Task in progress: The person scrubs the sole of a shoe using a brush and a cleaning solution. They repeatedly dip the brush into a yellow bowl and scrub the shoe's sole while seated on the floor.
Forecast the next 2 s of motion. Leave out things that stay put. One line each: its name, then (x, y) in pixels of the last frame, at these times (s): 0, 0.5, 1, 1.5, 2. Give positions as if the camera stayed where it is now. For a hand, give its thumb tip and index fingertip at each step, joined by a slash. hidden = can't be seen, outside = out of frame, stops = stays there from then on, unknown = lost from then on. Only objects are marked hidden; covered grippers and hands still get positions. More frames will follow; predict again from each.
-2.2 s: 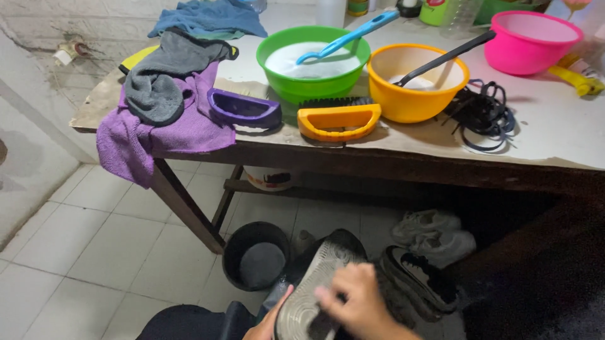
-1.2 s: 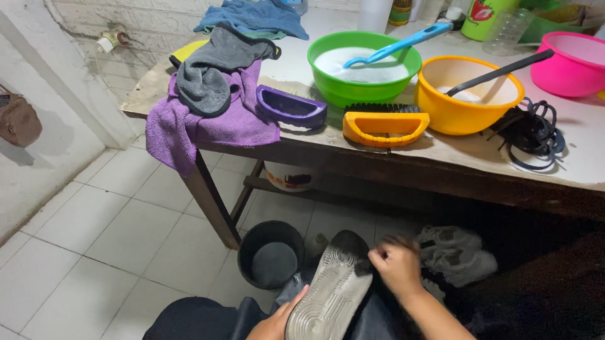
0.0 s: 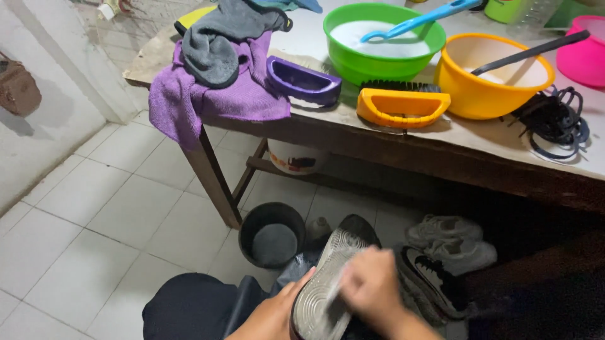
small black scrubbing brush: (338, 304) (364, 272) (361, 268) (332, 308) (370, 241)
right hand: (348, 268)/(362, 282) (369, 254)/(379, 270) (366, 249)/(376, 264) (343, 265)/(354, 278) (371, 228)/(372, 233)

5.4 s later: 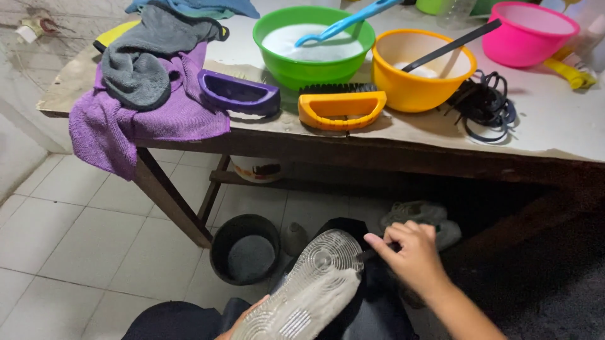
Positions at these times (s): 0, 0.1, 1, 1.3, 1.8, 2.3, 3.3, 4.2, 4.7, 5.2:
small black scrubbing brush: (372, 254) (367, 273) (358, 290) (363, 280) (354, 263) (353, 262) (353, 258) (364, 228) (352, 285) (356, 219)
right hand: (368, 241)/(390, 252) (364, 250)/(387, 269) (358, 262)/(376, 283) (370, 249)/(387, 269) (362, 237)/(372, 255) (361, 231)/(375, 250) (360, 226)/(373, 246) (374, 213)/(380, 220) (351, 255)/(370, 265) (369, 204)/(375, 213)

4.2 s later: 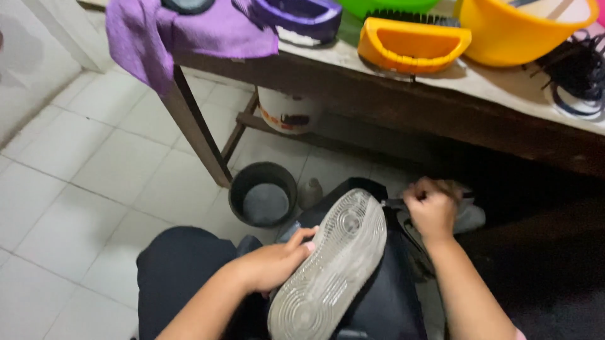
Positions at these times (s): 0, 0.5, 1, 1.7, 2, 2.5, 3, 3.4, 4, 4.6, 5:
small black scrubbing brush: (397, 203) (376, 257) (391, 193) (379, 193) (382, 188) (374, 197) (363, 207) (351, 230) (376, 194) (402, 205) (396, 205)
left hand: (312, 243)/(316, 233) (313, 244)/(318, 234) (314, 244)/(318, 234) (316, 246)/(319, 232) (315, 247)/(319, 233) (316, 241)/(320, 228) (316, 245)/(319, 231) (317, 243)/(318, 230) (318, 247)/(320, 233) (322, 238)/(324, 238) (322, 239)/(313, 203)
right hand: (412, 190)/(417, 198) (381, 227)/(400, 241) (408, 180)/(413, 190) (393, 179)/(400, 192) (395, 174)/(401, 183) (384, 179)/(392, 190) (376, 178)/(388, 195) (351, 198)/(368, 209) (389, 176)/(397, 190) (409, 189)/(417, 202) (411, 188)/(418, 205)

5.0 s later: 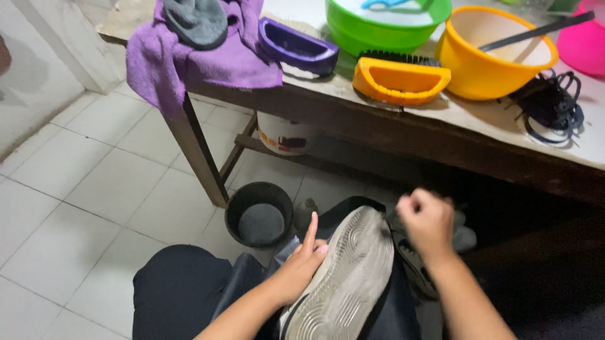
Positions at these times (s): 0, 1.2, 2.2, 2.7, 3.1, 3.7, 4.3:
sneaker with grey sole: (342, 280) (339, 282) (381, 254) (325, 278) (321, 299) (323, 307) (317, 313)
small black scrubbing brush: (393, 216) (368, 217) (492, 71) (430, 161) (368, 237) (351, 256) (337, 270)
left hand: (324, 247)/(315, 214) (322, 240)/(334, 230) (358, 208)/(378, 190) (319, 231)/(340, 226) (316, 250)/(328, 250) (322, 251)/(334, 255) (322, 246)/(334, 251)
right hand: (406, 200)/(414, 215) (378, 202)/(389, 216) (511, 73)/(495, 68) (464, 164)/(447, 157) (374, 215)/(380, 229) (360, 228)/(370, 246) (342, 235)/(363, 256)

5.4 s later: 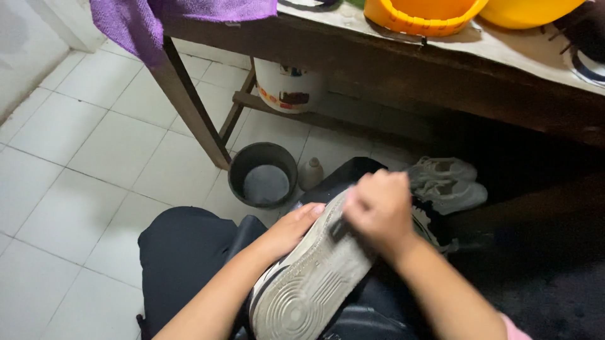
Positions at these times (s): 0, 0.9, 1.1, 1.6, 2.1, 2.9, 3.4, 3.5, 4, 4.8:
small black scrubbing brush: (341, 228) (360, 207) (365, 190) (374, 188) (351, 214) (342, 220) (378, 188) (372, 202) (368, 210) (389, 191)
right hand: (350, 190)/(365, 211) (371, 175)/(382, 195) (373, 165)/(383, 183) (388, 166)/(396, 185) (360, 184)/(372, 203) (345, 188)/(361, 209) (389, 168)/(398, 185) (383, 172)/(392, 194) (377, 182)/(387, 202) (403, 175)/(413, 193)

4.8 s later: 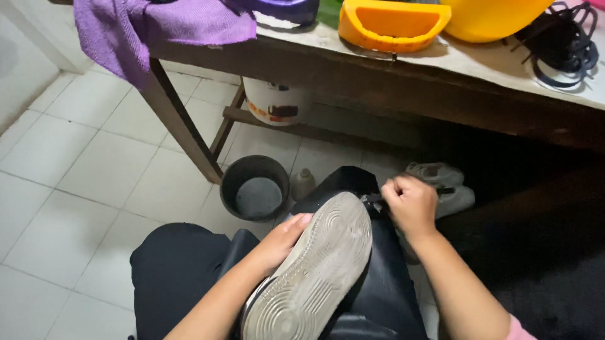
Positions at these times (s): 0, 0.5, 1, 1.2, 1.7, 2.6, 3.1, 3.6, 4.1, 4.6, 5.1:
sneaker with grey sole: (311, 272) (303, 271) (312, 271) (305, 275) (313, 273) (310, 271) (336, 247) (420, 207) (382, 202) (309, 270) (307, 273)
small black scrubbing brush: (375, 200) (325, 261) (359, 202) (317, 264) (347, 205) (339, 218) (421, 156) (485, 8) outside (332, 252) (317, 257)
left hand: (310, 216)/(320, 216) (311, 210)/(320, 210) (309, 214)/(320, 213) (308, 214)/(320, 217) (310, 213)/(321, 213) (309, 213)/(320, 211) (320, 191)/(338, 181) (371, 141)/(386, 111) (332, 145)/(356, 119) (298, 226)/(315, 225) (300, 230)/(311, 230)
right hand: (388, 184)/(398, 201) (332, 225)/(351, 243) (367, 178)/(379, 197) (325, 225)/(342, 241) (354, 177)/(367, 198) (348, 186)/(363, 208) (448, 166)/(440, 158) outside outside (324, 227)/(348, 236) (327, 227)/(337, 240)

